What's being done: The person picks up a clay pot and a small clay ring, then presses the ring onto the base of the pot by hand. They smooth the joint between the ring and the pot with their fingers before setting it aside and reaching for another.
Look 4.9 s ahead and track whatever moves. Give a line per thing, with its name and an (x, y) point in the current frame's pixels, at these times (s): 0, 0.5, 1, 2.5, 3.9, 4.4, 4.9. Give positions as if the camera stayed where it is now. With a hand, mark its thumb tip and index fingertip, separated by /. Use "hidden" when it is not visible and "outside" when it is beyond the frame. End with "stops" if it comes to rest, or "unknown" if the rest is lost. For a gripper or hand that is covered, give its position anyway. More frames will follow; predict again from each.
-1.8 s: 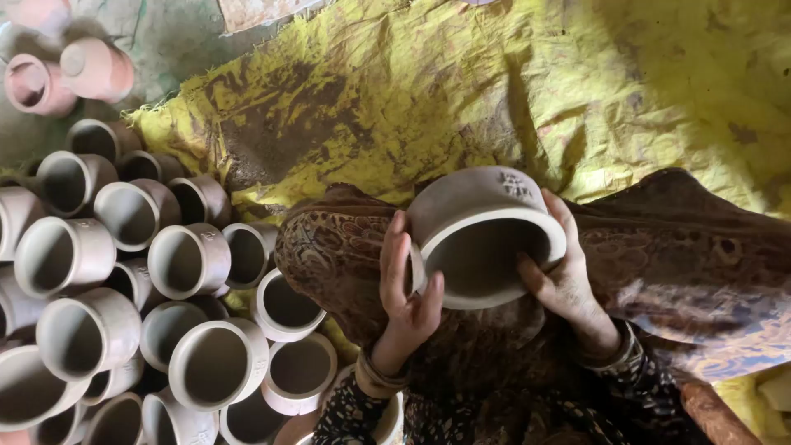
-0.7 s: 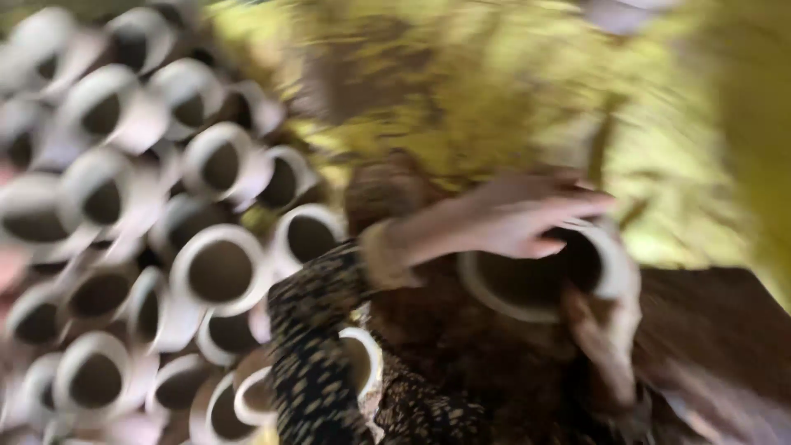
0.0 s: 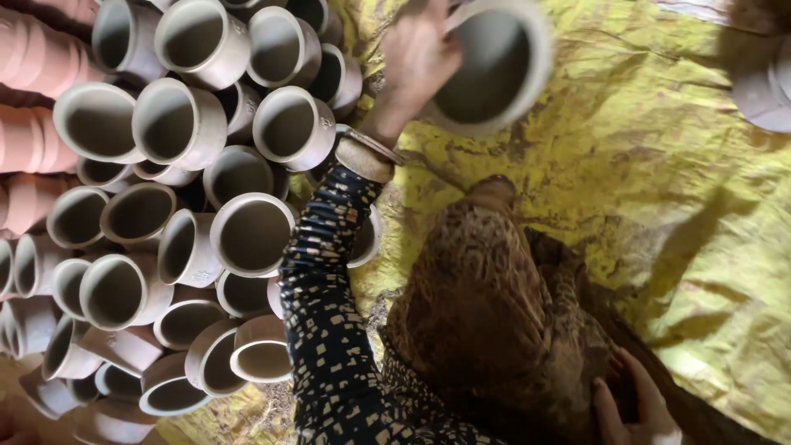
grey clay pot with stamped mark: (486, 66) (393, 82) (401, 107) (494, 157) stops
grey clay pot with seam and reddish spots: (782, 74) (782, 74) (782, 74) outside (696, 382) (694, 379) (674, 380)
small clay-coloured ring: hidden hidden hidden hidden (755, 425) (758, 426) (724, 407)
left hand: (444, 43)/(447, 6) (360, 85)/(350, 62) (377, 82)/(361, 71) outside outside outside (719, 440)/(780, 412)
right hand: (598, 383)/(623, 353) (575, 383)/(592, 357) (565, 372)/(591, 346) unknown

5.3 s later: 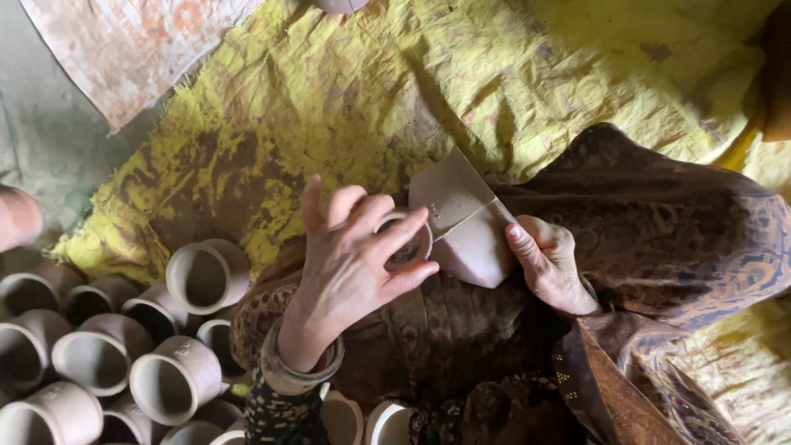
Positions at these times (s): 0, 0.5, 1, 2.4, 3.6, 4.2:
grey clay pot with seam and reddish spots: (463, 218) (464, 221) (485, 210) (498, 206) (446, 239) (463, 221)
small clay-coloured ring: (403, 240) (415, 251) (407, 252) (448, 229) (358, 148) (461, 228)
left hand: (445, 273)/(431, 214) (447, 276)/(431, 219) (441, 272)/(425, 221) (479, 261)/(471, 203) (391, 178)/(363, 124) (487, 255)/(475, 199)
right hand: (508, 230)/(513, 250) (514, 231)/(508, 237) (540, 215)/(528, 222) (572, 204)/(554, 224) (510, 260)/(501, 260) (506, 238)/(497, 237)

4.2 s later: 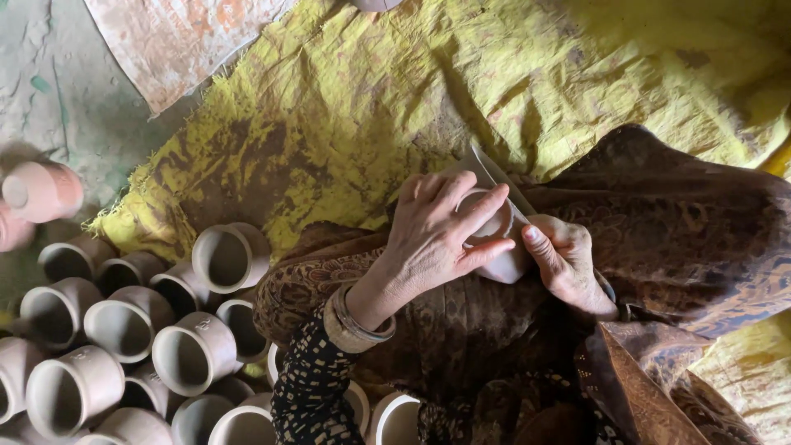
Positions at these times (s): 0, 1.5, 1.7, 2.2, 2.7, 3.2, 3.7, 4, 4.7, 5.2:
grey clay pot with seam and reddish spots: (484, 213) (520, 207) (527, 200) (512, 198) (511, 199) (504, 197) (503, 202) (484, 207) (482, 213) (472, 214)
small clay-coloured ring: (484, 216) (467, 222) (445, 216) (452, 209) (475, 213) (495, 207) (481, 225) (390, 149) (415, 138) (409, 135)
left hand: (508, 244)/(500, 187) (496, 256)/(487, 199) (475, 248)/(461, 188) (474, 237)/(445, 170) (499, 232)/(479, 174) (517, 224)/(494, 175) (508, 246)/(492, 190) (402, 155)/(398, 131) (401, 148)/(379, 105) (382, 133)/(395, 121)
right hand: (527, 231)/(518, 230) (606, 206)/(572, 206) (614, 207)/(575, 194) (569, 226)/(559, 251) (563, 228)/(558, 254) (547, 229)/(531, 240) (551, 232)/(535, 249) (537, 259)/(529, 265) (529, 246)/(506, 238) (524, 285)/(522, 285)

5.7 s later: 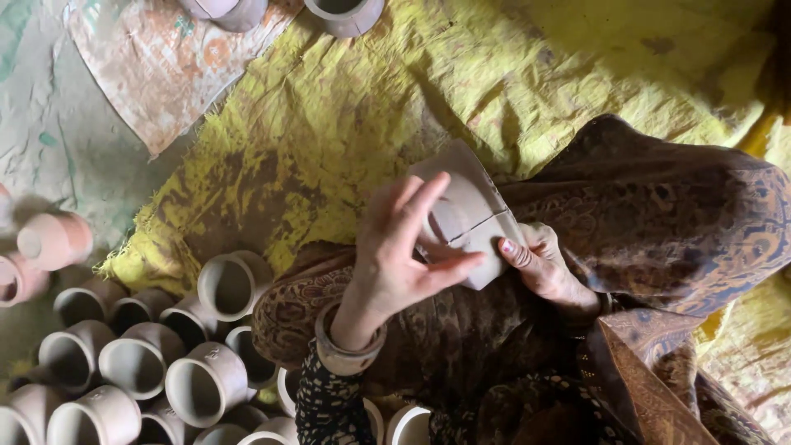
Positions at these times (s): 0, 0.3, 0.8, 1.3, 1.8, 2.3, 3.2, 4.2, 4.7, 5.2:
grey clay pot with seam and reddish spots: (466, 215) (453, 211) (458, 222) (453, 232) (452, 231) (456, 219) (453, 227) (448, 229) (467, 226) (473, 226)
small clay-coloured ring: (433, 227) (485, 232) (467, 229) (464, 233) (453, 219) (457, 227) (360, 267) (453, 239) (421, 257) (420, 267)
left hand: (476, 250)/(436, 183) (520, 265)/(496, 200) (494, 255)/(481, 202) (475, 266)/(466, 205) (462, 243)/(455, 191) (480, 254)/(469, 196) (387, 288)/(367, 237) (474, 270)/(458, 215) (457, 286)/(426, 231) (453, 295)/(434, 242)
right hand: (505, 244)/(493, 252) (520, 244)/(495, 251) (508, 232)/(486, 249) (491, 254)/(488, 270) (495, 254)/(502, 271) (501, 239)/(492, 256) (497, 233)/(498, 255) (491, 237)/(482, 252) (538, 216)/(500, 202) (543, 212)/(500, 197)

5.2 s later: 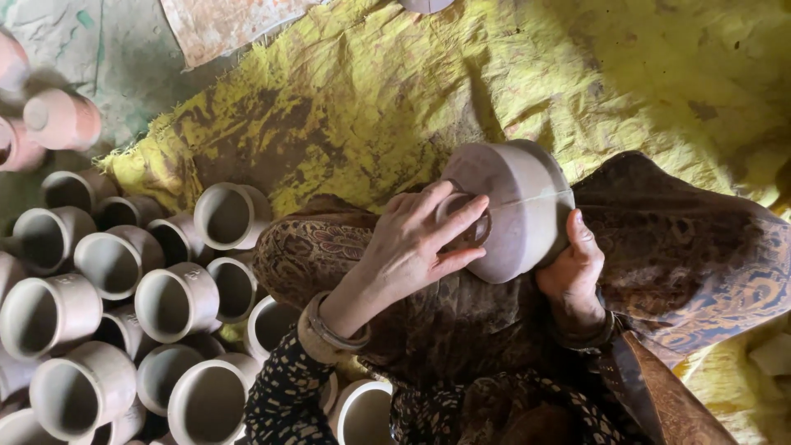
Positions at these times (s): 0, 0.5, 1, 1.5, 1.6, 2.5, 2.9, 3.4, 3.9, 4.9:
grey clay pot with seam and reddish spots: (507, 211) (500, 207) (455, 237) (473, 224) (480, 216) (482, 222) (475, 219) (475, 219) (473, 220) (472, 225)
small clay-coloured ring: (461, 224) (471, 221) (419, 197) (370, 175) (381, 190) (385, 204) (381, 203) (388, 205) (388, 202) (390, 209)
left hand: (482, 259)/(484, 202) (493, 253)/(496, 194) (351, 176)/(361, 157) (375, 184)/(344, 146) (389, 205)/(355, 159) (352, 199)/(387, 178) (348, 201)/(390, 181) (358, 201)/(395, 185) (358, 198)/(397, 183) (356, 201)/(405, 182)
right hand: (579, 212)/(539, 192) (575, 215)/(537, 197) (519, 297)/(525, 295) (547, 230)/(507, 197) (561, 212)/(514, 174) (565, 229)/(516, 173) (545, 232)/(514, 180) (536, 228)/(513, 213) (531, 235)/(515, 228) (527, 251)/(518, 253)

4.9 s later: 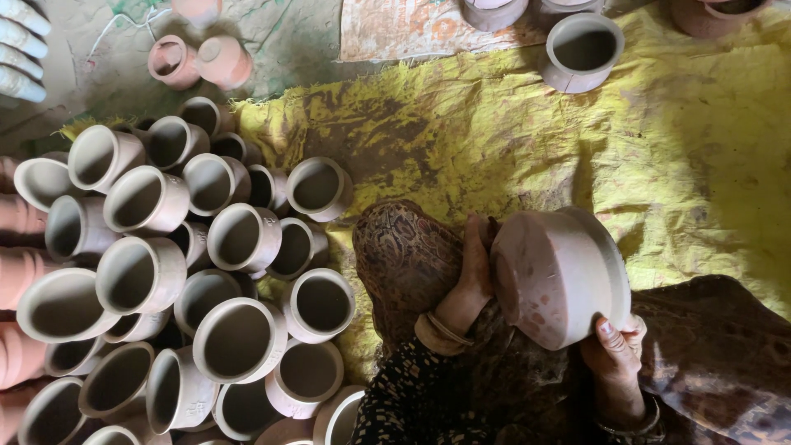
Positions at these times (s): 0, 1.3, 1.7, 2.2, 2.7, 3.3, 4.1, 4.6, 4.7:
grey clay pot with seam and reddish spots: (560, 278) (558, 272) (559, 272) (558, 274) (558, 274) (554, 260) (591, 299) (560, 294) (566, 292)
small clay-coloured ring: (489, 231) (494, 224) (494, 226) (494, 227) (492, 227) (483, 230) (498, 256) (473, 247) (480, 250)
left hand: (465, 211)/(512, 215) (475, 211)/(520, 215) (474, 212)/(515, 215) (476, 211)/(516, 218) (477, 213)/(519, 217) (464, 228)/(502, 225) (462, 262)/(506, 226) (442, 251)/(477, 223) (451, 257)/(480, 225)
right hand: (606, 324)/(596, 321) (599, 320)/(588, 310) (601, 320)/(590, 313) (601, 321)/(590, 308) (599, 320)/(588, 313) (598, 296)/(594, 283) (657, 286)/(631, 264) (636, 290)/(616, 269) (633, 291)/(610, 271)

